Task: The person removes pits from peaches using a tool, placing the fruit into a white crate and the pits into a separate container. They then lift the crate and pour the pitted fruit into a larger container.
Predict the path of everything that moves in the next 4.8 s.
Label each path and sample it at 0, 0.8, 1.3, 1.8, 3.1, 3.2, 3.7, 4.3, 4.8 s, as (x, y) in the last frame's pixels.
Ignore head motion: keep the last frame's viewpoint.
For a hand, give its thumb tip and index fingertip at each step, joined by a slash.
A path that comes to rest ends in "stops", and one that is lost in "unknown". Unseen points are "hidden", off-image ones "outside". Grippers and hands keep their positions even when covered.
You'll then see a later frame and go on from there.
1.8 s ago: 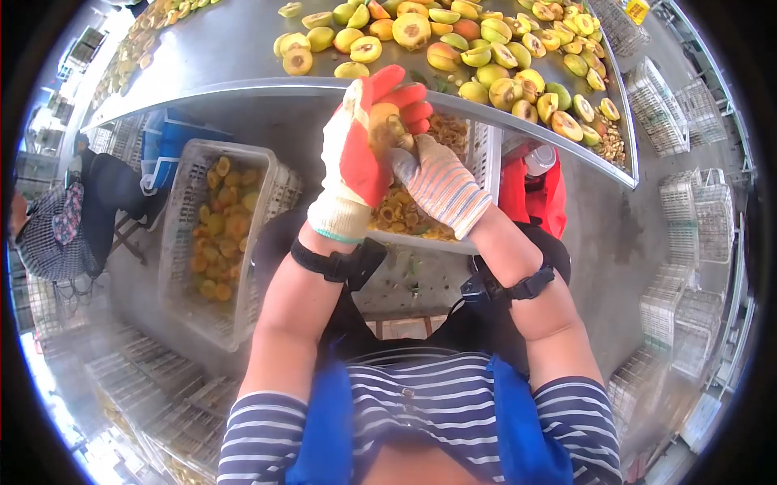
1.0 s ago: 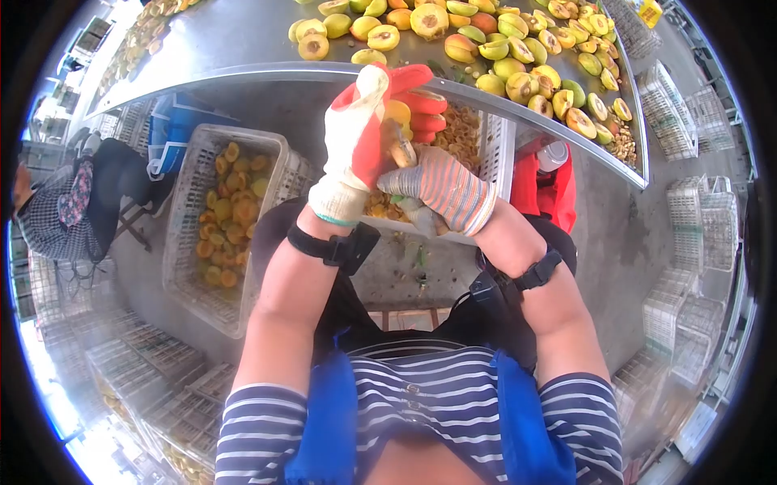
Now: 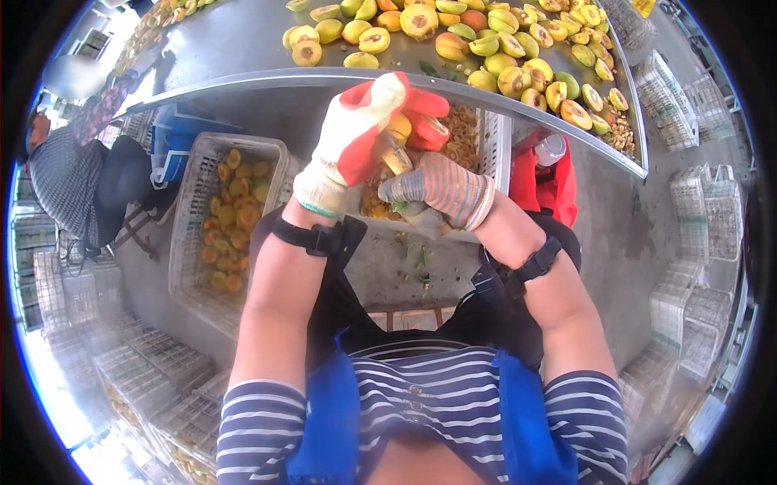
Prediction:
pitting tool with wooden handle: (395, 156) (427, 172) (469, 44) (442, 22) (415, 97) (399, 111) (378, 114) (375, 144) (377, 144)
yellow peach half: (397, 127) (300, 124) hidden hidden hidden hidden hidden hidden hidden
orange-red peach half: (450, 47) (450, 47) (450, 47) hidden (364, 104) (390, 106) (364, 110) (369, 124) (365, 118)
left hand: (407, 85)/(431, 102) (260, 84)/(307, 70) (217, 86)/(241, 67) (317, 59)/(345, 57) (344, 82)/(360, 53) (368, 93)/(368, 56) (298, 75)/(340, 54) (334, 77)/(371, 74) (331, 72)/(368, 67)
right hand: (377, 192)/(372, 183) (424, 197)/(432, 178) (457, 51)/(467, 43) (441, 29)/(445, 25) (382, 125)/(399, 92) (378, 125)/(397, 86) (353, 140)/(359, 113) (354, 163)/(360, 142) (363, 174)/(373, 154)

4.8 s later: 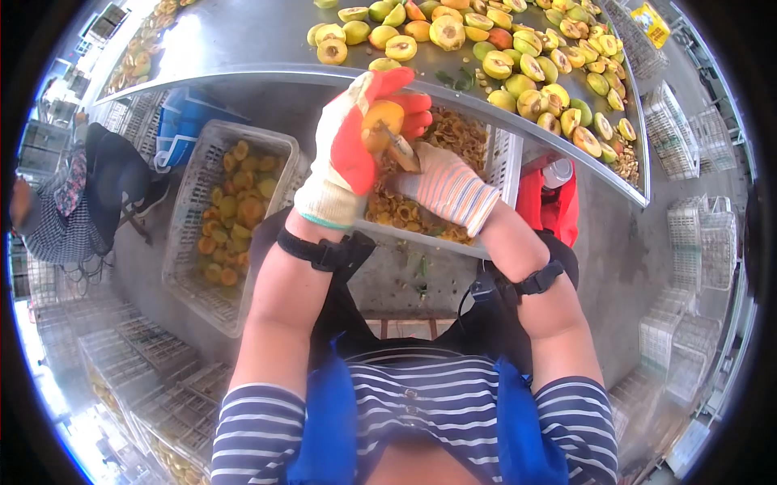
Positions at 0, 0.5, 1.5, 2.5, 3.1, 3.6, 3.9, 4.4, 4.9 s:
pitting tool with wooden handle: (402, 152) (398, 161) (397, 163) (461, 174) (491, 90) (430, 21) (413, 45) (338, 179) (377, 209)
orange-red peach half: (382, 124) (388, 128) (402, 133) (403, 131) hidden hidden hidden hidden hidden
large yellow peach half: (447, 32) (447, 32) (447, 32) (447, 32) (447, 32) (447, 32) (437, 51) (414, 95) (382, 161)
left hand: (374, 73)/(406, 74) (397, 79)/(433, 92) (409, 79)/(440, 103) (393, 74)/(435, 87) (283, 57)/(306, 44) (343, 71)/(363, 68) (331, 97)/(346, 102) (250, 307)/(273, 190) (258, 407)/(270, 334)
right hand: (387, 179)/(396, 161) (388, 188)/(392, 179) (382, 210)/(382, 190) (453, 204)/(460, 192) (484, 120)/(501, 102) (428, 39)/(433, 25) (450, 63)/(451, 37) (329, 237)/(301, 175) (356, 257)/(335, 193)

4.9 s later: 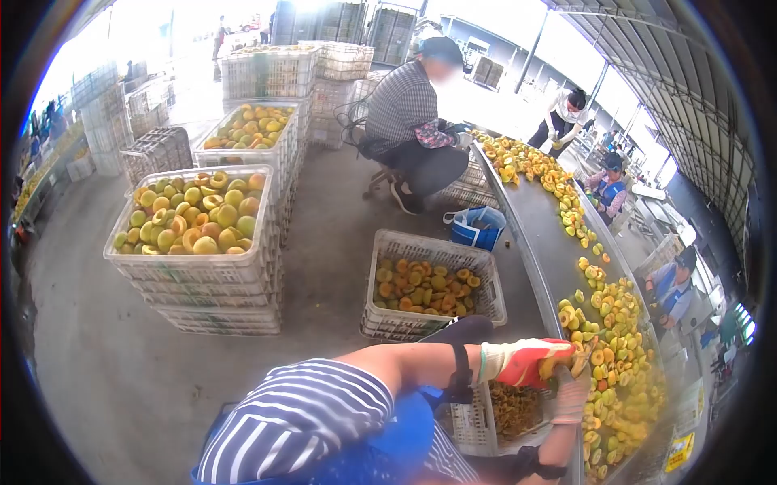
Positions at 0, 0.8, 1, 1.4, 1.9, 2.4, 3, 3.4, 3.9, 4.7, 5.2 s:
pitting tool with wooden handle: (579, 361) (565, 387) (555, 389) (558, 387) (558, 388) (559, 392) (557, 385) (553, 379) (539, 381) stops
large yellow peach half: (549, 366) (544, 350) (543, 362) (539, 369) (526, 369) (525, 373) (534, 367) (536, 366) (533, 371) (536, 379) (534, 379)
left hand: (561, 350)/(573, 347) (569, 333)/(574, 345) (575, 348)/(576, 360) (572, 358)/(571, 364) (556, 360)/(554, 366) (560, 366)/(556, 375) (573, 354)/(576, 362) (575, 348)/(579, 356) (574, 353)/(571, 362) (583, 366)/(578, 376) (577, 362)/(571, 378)
right hand: (561, 365)/(574, 351) (554, 394)/(566, 385) (549, 399)/(563, 388) (558, 402)/(570, 384) (561, 397)/(567, 386) (560, 400)/(566, 391) (555, 384)/(544, 384) (544, 382)/(549, 387) (527, 387)/(533, 381) (534, 383)/(527, 384) (528, 382)/(527, 375)

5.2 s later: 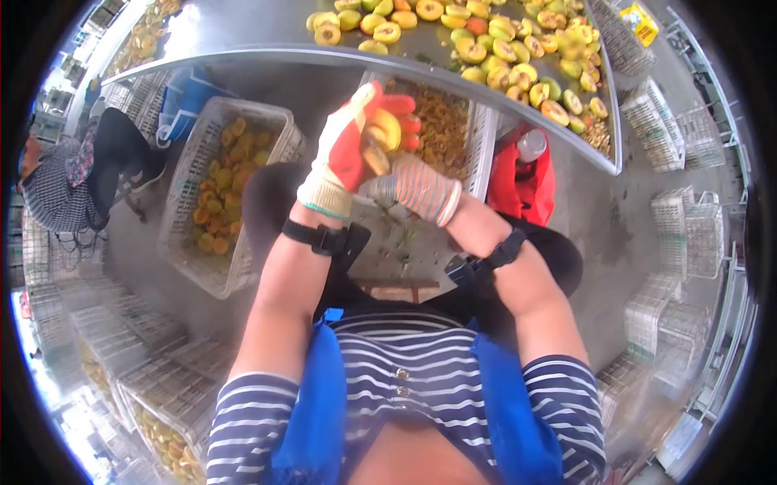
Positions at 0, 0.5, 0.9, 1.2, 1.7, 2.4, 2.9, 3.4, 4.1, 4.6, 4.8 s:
pitting tool with wooden handle: (374, 156) (406, 140) (435, 184) (434, 145) (417, 173) (424, 101) (439, 107) (440, 97) (437, 109) (432, 107) (427, 109)
large yellow peach half: (382, 130) (329, 101) (163, 181) (165, 257) hidden hidden hidden hidden hidden hidden hidden
peach pit with yellow flesh: hidden (401, 118) (423, 173) (419, 131) (405, 166) (401, 87) (421, 99) hidden hidden hidden hidden
left hand: (372, 88)/(404, 104) (295, 78)/(329, 69) (137, 178)/(153, 161) (147, 258)/(151, 252) (225, 240)/(224, 240) (308, 55)/(314, 34) (418, 73)/(423, 68) (432, 76)/(435, 69) (434, 87)/(442, 77) (423, 82)/(428, 71) (421, 83)/(425, 72)
right hand: (355, 192)/(349, 172) (405, 161)/(405, 141) (438, 196)/(436, 187) (435, 162)/(428, 153) (420, 175)/(426, 172) (437, 118)/(434, 110) (452, 118)/(451, 115) (449, 110)/(452, 106) (451, 124)/(448, 114) (452, 126)/(449, 115) (445, 130)/(445, 119)

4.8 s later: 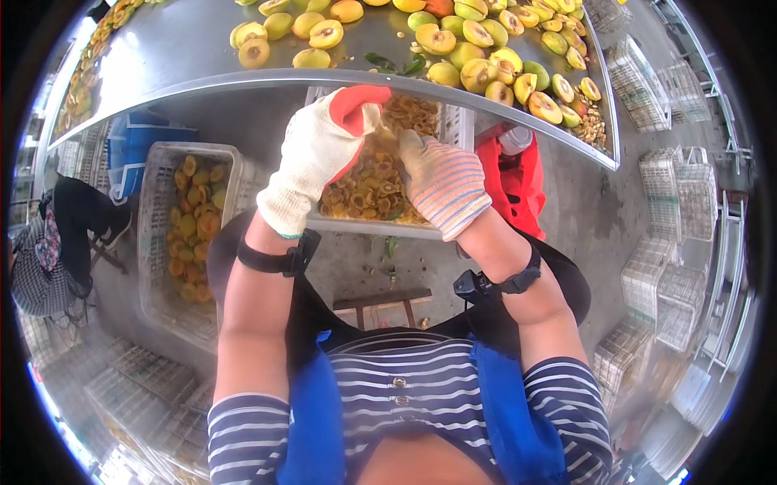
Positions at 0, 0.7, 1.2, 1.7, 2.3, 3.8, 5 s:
pitting tool with wooden handle: (388, 137) (377, 142) (378, 138) (375, 143) (502, 62) (337, 141) (341, 160)
yellow-green peach half: (477, 74) (477, 74) (477, 74) (477, 74) (477, 74) (322, 112) (349, 117)
left hand: (374, 114)/(379, 95) (367, 113)/(391, 113) (357, 103)/(393, 102) (363, 111)/(395, 113) (319, 75)/(356, 70) (257, 89)/(289, 64) (333, 71)/(363, 102)
right hand: (415, 162)/(414, 147) (400, 156)/(397, 131) (391, 160)/(385, 138) (392, 162)/(392, 133) (492, 88)/(487, 57) (322, 168)/(341, 148) (326, 199)/(322, 187)

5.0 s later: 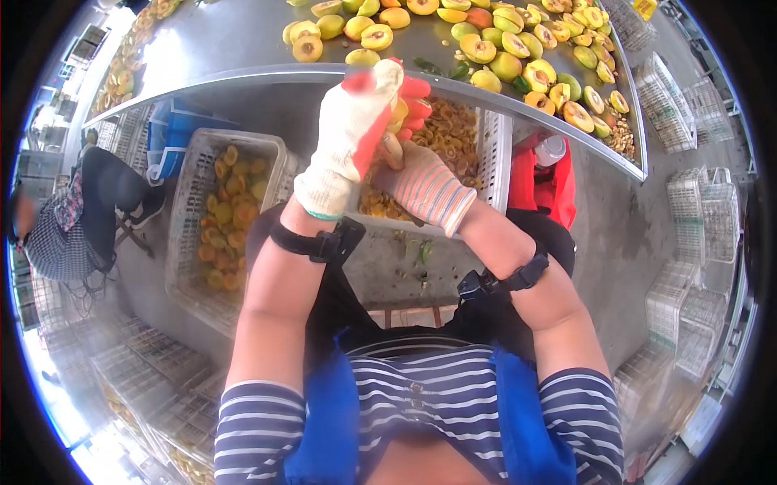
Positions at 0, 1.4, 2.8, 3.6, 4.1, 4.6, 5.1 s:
pitting tool with wooden handle: (391, 149) (444, 149) (433, 71) (400, 126) (393, 130) (381, 137) (389, 138)
yellow-green peach half: (397, 115) (349, 106) hidden hidden hidden hidden hidden
orange peach half: hidden hidden (405, 93) (375, 111) (374, 115) (375, 115) (385, 108)
left hand: (396, 59)/(418, 92) (323, 55)/(366, 59) (377, 64)/(387, 62) (344, 61)/(378, 49) (345, 62)/(381, 57) (344, 59)/(374, 53) (385, 57)/(399, 58)
right hand: (375, 184)/(371, 174) (435, 179)/(454, 162) (414, 104)/(427, 82) (401, 144)/(415, 129) (410, 153)/(421, 141) (379, 166)/(376, 149) (379, 169)/(374, 160)

